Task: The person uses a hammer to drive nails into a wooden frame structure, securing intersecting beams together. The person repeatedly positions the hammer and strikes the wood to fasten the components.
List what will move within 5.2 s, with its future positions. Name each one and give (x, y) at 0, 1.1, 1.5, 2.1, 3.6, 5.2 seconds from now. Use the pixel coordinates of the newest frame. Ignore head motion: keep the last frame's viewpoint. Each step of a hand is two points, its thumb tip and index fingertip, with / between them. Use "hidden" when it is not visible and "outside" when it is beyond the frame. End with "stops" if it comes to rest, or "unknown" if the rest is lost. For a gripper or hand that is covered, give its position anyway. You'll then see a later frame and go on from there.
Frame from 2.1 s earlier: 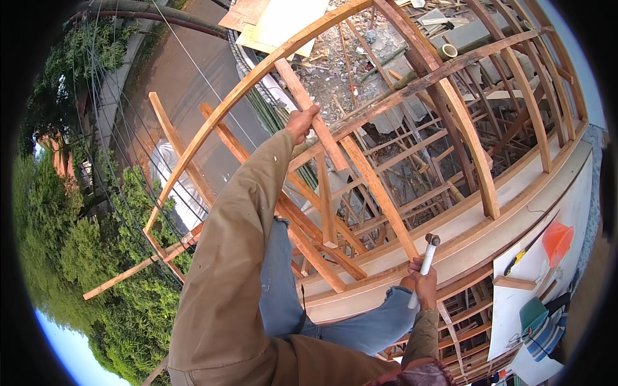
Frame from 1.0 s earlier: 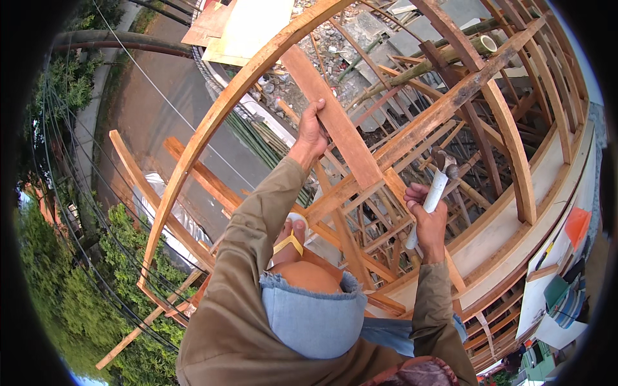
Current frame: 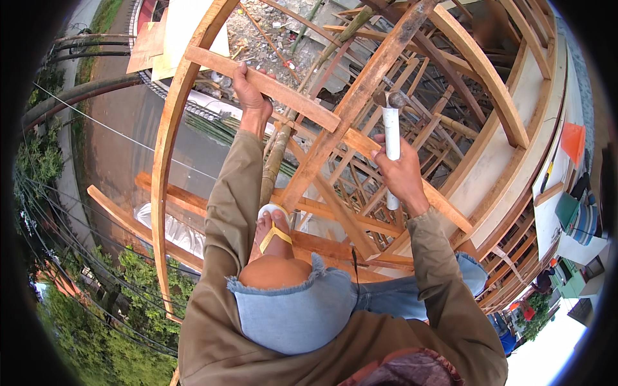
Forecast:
hammer with white handle: (392, 140) (366, 181) (352, 207) (351, 215) (310, 188) (399, 126)
short wooden beam: (265, 85) (258, 98) (259, 97) (258, 98) (257, 97) (263, 87)
left hand: (242, 64)/(253, 65) (240, 72)/(249, 77) (241, 71)/(251, 76) (239, 72)/(249, 77) (243, 76)/(252, 81) (233, 70)/(248, 71)
right hand: (375, 154)/(376, 143) (368, 193)/(368, 181) (364, 199)/(360, 190) (358, 193)/(360, 186) (328, 202)/(323, 178) (396, 141)/(398, 122)

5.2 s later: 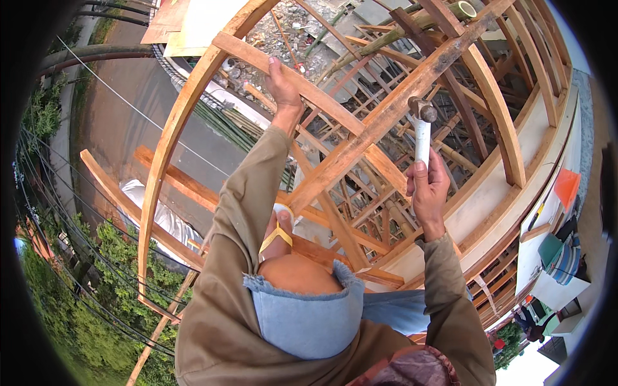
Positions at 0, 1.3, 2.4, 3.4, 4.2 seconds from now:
hammer with white handle: (422, 147) (236, 105) (378, 48) (406, 86) (389, 122)
short wooden beam: (293, 81) (269, 83) (294, 83) (291, 85) (288, 89)
left hand: (268, 57)/(281, 62) (283, 77)/(289, 81) (286, 64)/(290, 68) (284, 66)/(285, 70) (279, 68)/(285, 74)
right hand: (418, 160)/(420, 143) (269, 114)/(250, 91) (391, 69)/(393, 60) (414, 104)/(411, 85) (404, 125)/(400, 106)

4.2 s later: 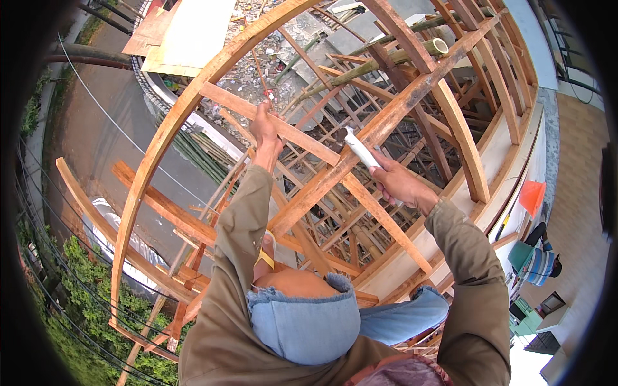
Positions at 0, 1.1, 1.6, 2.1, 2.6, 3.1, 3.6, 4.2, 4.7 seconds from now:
hammer with white handle: (365, 155) (208, 149) (188, 181) (191, 203) (222, 108) (201, 156) (217, 109) (187, 185) (215, 113)
short wooden beam: (271, 122) (255, 105) (270, 109) (273, 107) (300, 125) (262, 103) (241, 88) (274, 106) (252, 86)
left hand: (265, 101)/(269, 106) (276, 103)/(281, 108) (279, 99)/(284, 108) (285, 102)/(285, 111) (284, 99)/(289, 108) (267, 102)/(281, 108) (269, 99)/(284, 110) (271, 98)/(287, 107) (275, 96)/(289, 102)
right hand: (379, 158)/(375, 140) (245, 156)/(213, 147) (223, 162)/(195, 157) (226, 156)/(195, 157) (243, 123)/(223, 101) (229, 157)/(203, 150) (237, 124)/(218, 109) (227, 154)/(197, 148) (240, 129)/(220, 114)

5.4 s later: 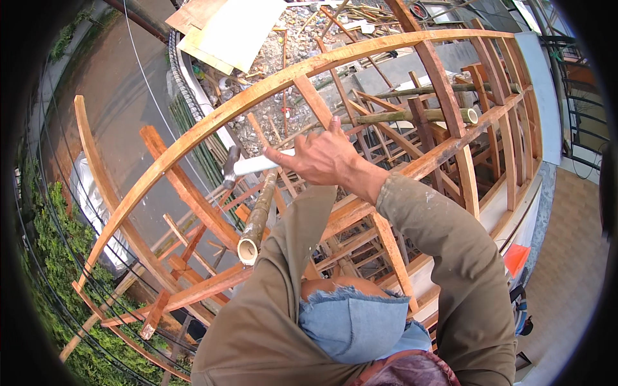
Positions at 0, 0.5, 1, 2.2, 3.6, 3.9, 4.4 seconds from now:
hammer with white handle: (259, 164) (306, 106) (341, 93) (375, 101) (384, 217) (385, 231) (396, 224)
short wooden beam: (327, 120) (321, 101) (332, 125) (337, 134) (330, 136) stops
right hand: (312, 144)/(293, 125) (329, 130)/(318, 102) (349, 113)/(352, 97) (380, 124)/(377, 127) (386, 240)/(403, 219) (379, 244)/(392, 223) (385, 244)/(403, 223)

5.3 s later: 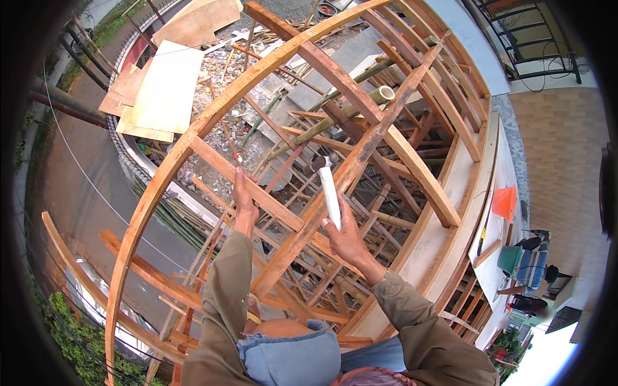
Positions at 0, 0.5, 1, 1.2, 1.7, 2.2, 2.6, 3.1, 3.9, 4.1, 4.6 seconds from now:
hammer with white handle: (330, 196) (341, 221) (325, 221) (328, 212) (326, 227) (324, 280) (306, 269) (294, 265) (287, 257) stops
short wooden beam: (246, 184) (248, 182) (247, 185) (246, 185) (247, 184) (245, 186) (241, 188) (236, 189) stops
left hand: (237, 168)/(248, 172) (249, 178)/(251, 183) (252, 177)/(251, 183) (251, 177)/(251, 182) (253, 177)/(252, 183) (252, 176)/(248, 182) (247, 168)/(242, 179) (242, 172)/(236, 177) (236, 169)/(231, 177) stops
right hand: (328, 218)/(337, 192) (328, 242)/(331, 235) (315, 243)/(317, 240) (316, 237)/(318, 234) (317, 248)/(320, 246) (325, 301)/(326, 297) (303, 269)/(299, 263) (288, 258)/(287, 256) (280, 263)/(280, 259) (279, 267)/(279, 262) (279, 268)/(277, 263)

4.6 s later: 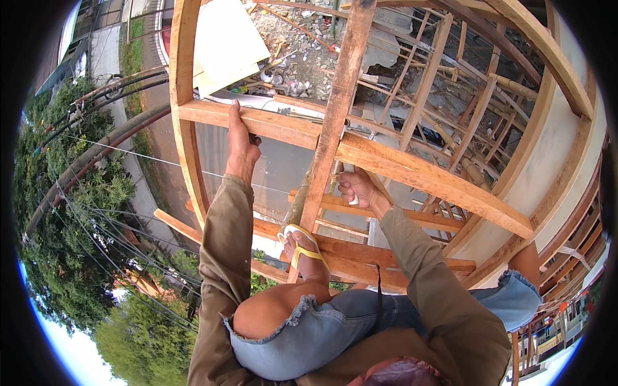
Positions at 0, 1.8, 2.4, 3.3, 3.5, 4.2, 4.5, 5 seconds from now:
hammer with white handle: (348, 172) (337, 114) (383, 172) (404, 207) (374, 181) (185, 146) (186, 144) (186, 102)
short wooden beam: (250, 123) (258, 109) (255, 111) (255, 110) (258, 106) (226, 89) (219, 89) (259, 99)
left hand: (232, 100)/(246, 107) (225, 102)/(259, 94) (220, 107)/(252, 99) (222, 105)/(257, 96) (228, 101)/(262, 92) (243, 92)/(266, 77) (244, 92)/(268, 79) (245, 96)/(267, 87)
right hand: (336, 186)/(337, 178) (359, 160)/(352, 102) (377, 192)/(378, 186) (412, 228)/(412, 210) (389, 218)/(386, 190) (199, 141)/(187, 131) (200, 141)/(189, 130) (202, 119)/(213, 97)

